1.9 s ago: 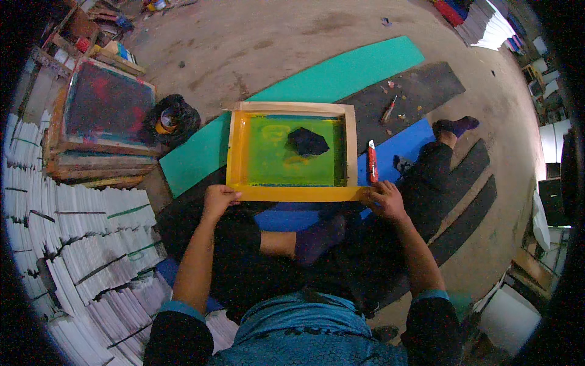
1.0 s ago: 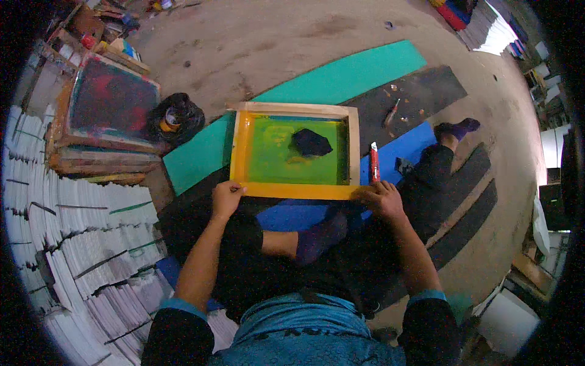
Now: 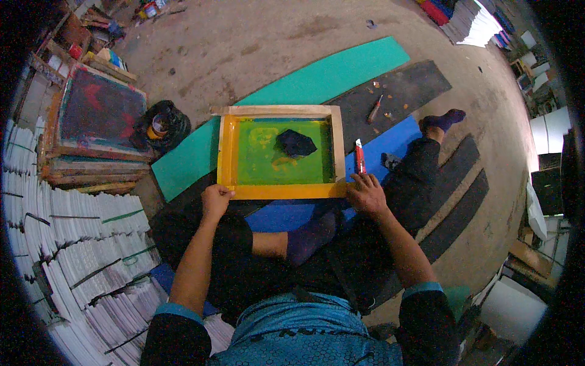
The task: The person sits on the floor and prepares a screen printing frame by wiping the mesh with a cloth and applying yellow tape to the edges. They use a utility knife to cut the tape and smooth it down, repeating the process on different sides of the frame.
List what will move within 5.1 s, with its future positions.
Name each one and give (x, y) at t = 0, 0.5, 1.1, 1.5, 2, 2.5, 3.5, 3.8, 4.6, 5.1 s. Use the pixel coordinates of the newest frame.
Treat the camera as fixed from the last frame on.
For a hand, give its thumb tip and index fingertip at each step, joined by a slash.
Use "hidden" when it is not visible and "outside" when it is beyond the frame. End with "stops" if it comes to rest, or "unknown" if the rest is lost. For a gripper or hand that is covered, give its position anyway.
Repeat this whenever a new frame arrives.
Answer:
red utility knife: (359, 157) (359, 157) (357, 154) (361, 166) (342, 191) (341, 191) (343, 205) (360, 179) (384, 140) (373, 157)
roll of yellow tape: (357, 188) (362, 192) (362, 192) (362, 192) (362, 192) (362, 192) (362, 192) (365, 190) (388, 133) (386, 136)
strip of yellow tape: (287, 191) (283, 190) (285, 188) (284, 191) (286, 190) (285, 190) (286, 188) (286, 188) (280, 190) (275, 189)
right hand: (350, 196)/(350, 186) (338, 206)/(337, 191) (355, 159)/(367, 157) (360, 177)/(365, 168) (343, 212)/(345, 190) (342, 212)/(345, 189) (344, 224)/(347, 205) (355, 190)/(367, 175) (376, 148)/(386, 143) (324, 181)/(327, 165)

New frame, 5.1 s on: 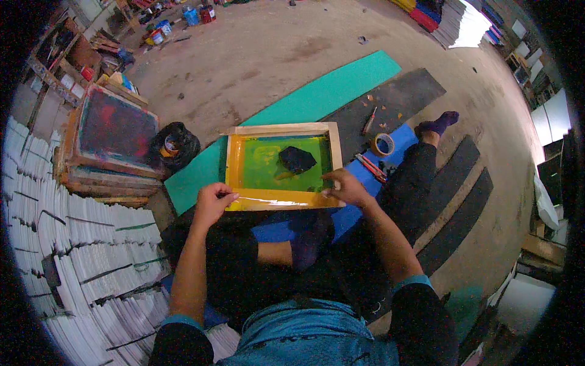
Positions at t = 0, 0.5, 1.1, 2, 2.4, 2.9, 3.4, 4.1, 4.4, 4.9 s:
strip of yellow tape: (279, 199) (282, 182) (288, 189) (286, 189) (277, 176) (270, 175) (281, 185) (283, 178) (282, 172) (286, 214)
left hand: (235, 195)/(229, 196) (227, 179)/(223, 179) (232, 190)/(230, 189) (235, 190)/(230, 184) (225, 179)/(218, 171) (220, 179)/(212, 173) (231, 188)/(227, 185) (230, 183)/(229, 179) (228, 178)/(226, 174) (232, 215)/(232, 212)
right hand: (326, 191)/(328, 176) (337, 186)/(338, 183) (347, 183)/(348, 184) (341, 186)/(345, 177) (338, 170)/(343, 161) (336, 165)/(343, 158) (343, 181)/(345, 179) (342, 179)/(341, 174) (345, 169)/(344, 164) (348, 213)/(346, 208)

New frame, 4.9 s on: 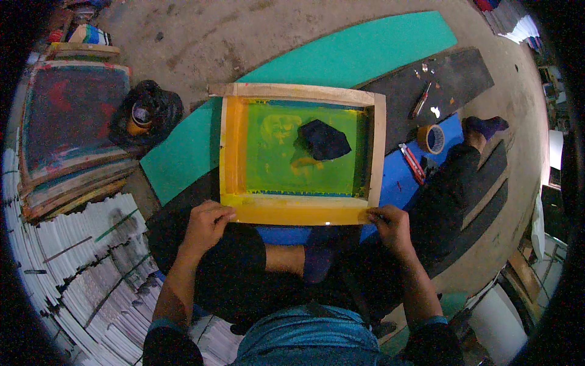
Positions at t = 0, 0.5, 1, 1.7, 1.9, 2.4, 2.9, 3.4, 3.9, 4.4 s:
strip of yellow tape: (301, 215) (303, 199) stops
left hand: (230, 214)/(230, 210) (232, 201)/(233, 196) (232, 197)/(235, 192) (232, 196)/(233, 193) (234, 197)/(234, 194) (238, 199)/(236, 195) stops
right hand: (374, 217)/(373, 211) (374, 202)/(372, 197) (372, 202)/(369, 195) (367, 202)/(362, 195) (367, 203)/(362, 198) stops

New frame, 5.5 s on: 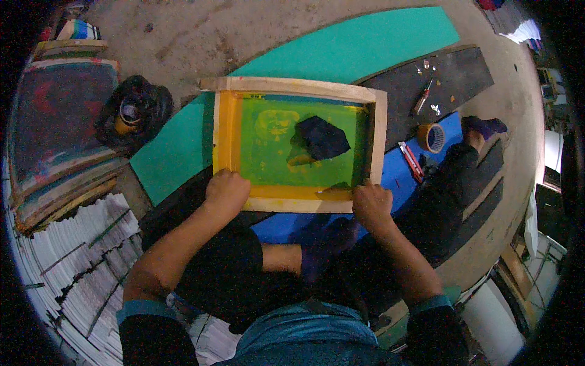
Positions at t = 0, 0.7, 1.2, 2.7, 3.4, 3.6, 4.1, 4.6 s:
strip of yellow tape: (300, 193) (297, 184) (300, 177) (296, 179) (318, 185) stops
left hand: (237, 191)/(234, 190) (238, 180)/(235, 177) (235, 170)/(233, 165) (258, 208)/(258, 181) (231, 167)/(216, 150) stops
right hand: (361, 200)/(362, 198) (352, 191)/(354, 189) (363, 184)/(365, 178) (337, 203)/(339, 180) (274, 209)/(277, 182) (252, 210)/(253, 184) (250, 209)/(243, 186) (244, 206)/(239, 186)

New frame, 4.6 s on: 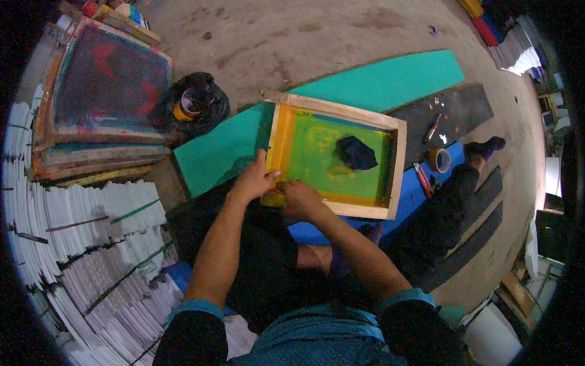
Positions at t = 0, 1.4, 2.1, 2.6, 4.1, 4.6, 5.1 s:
dark cloth: (356, 153) (356, 153) (345, 162) (310, 183) (301, 179) (316, 182) (364, 184)
right hand: (281, 208)/(277, 190) (356, 206)/(366, 190) (349, 171)/(353, 169) (314, 203)/(313, 200) (299, 199)/(306, 197) (321, 202)/(329, 204) (366, 206)/(374, 207)

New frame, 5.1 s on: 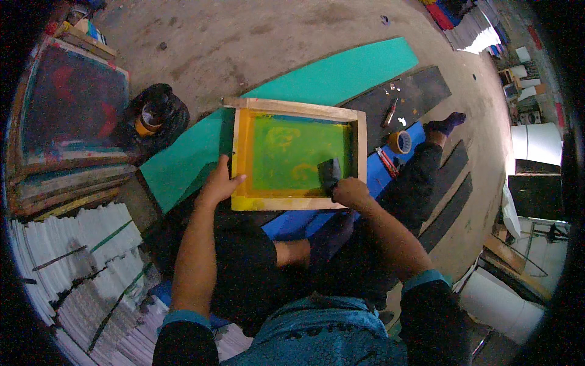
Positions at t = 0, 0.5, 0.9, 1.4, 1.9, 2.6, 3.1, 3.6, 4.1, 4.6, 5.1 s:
dark cloth: (330, 176) (271, 172) (287, 178) (334, 176) (307, 174) (330, 177) (331, 175) (279, 173) (330, 175) (263, 168) (324, 175)
right hand: (335, 197)/(343, 196) (277, 199)/(277, 194) (308, 201)/(308, 192) (345, 196)/(343, 188) (308, 194)/(312, 192) (338, 190)/(350, 199) (331, 190)/(344, 198) (256, 200)/(269, 200) (327, 204)/(326, 197) (243, 205)/(256, 197) (314, 196)/(325, 199)

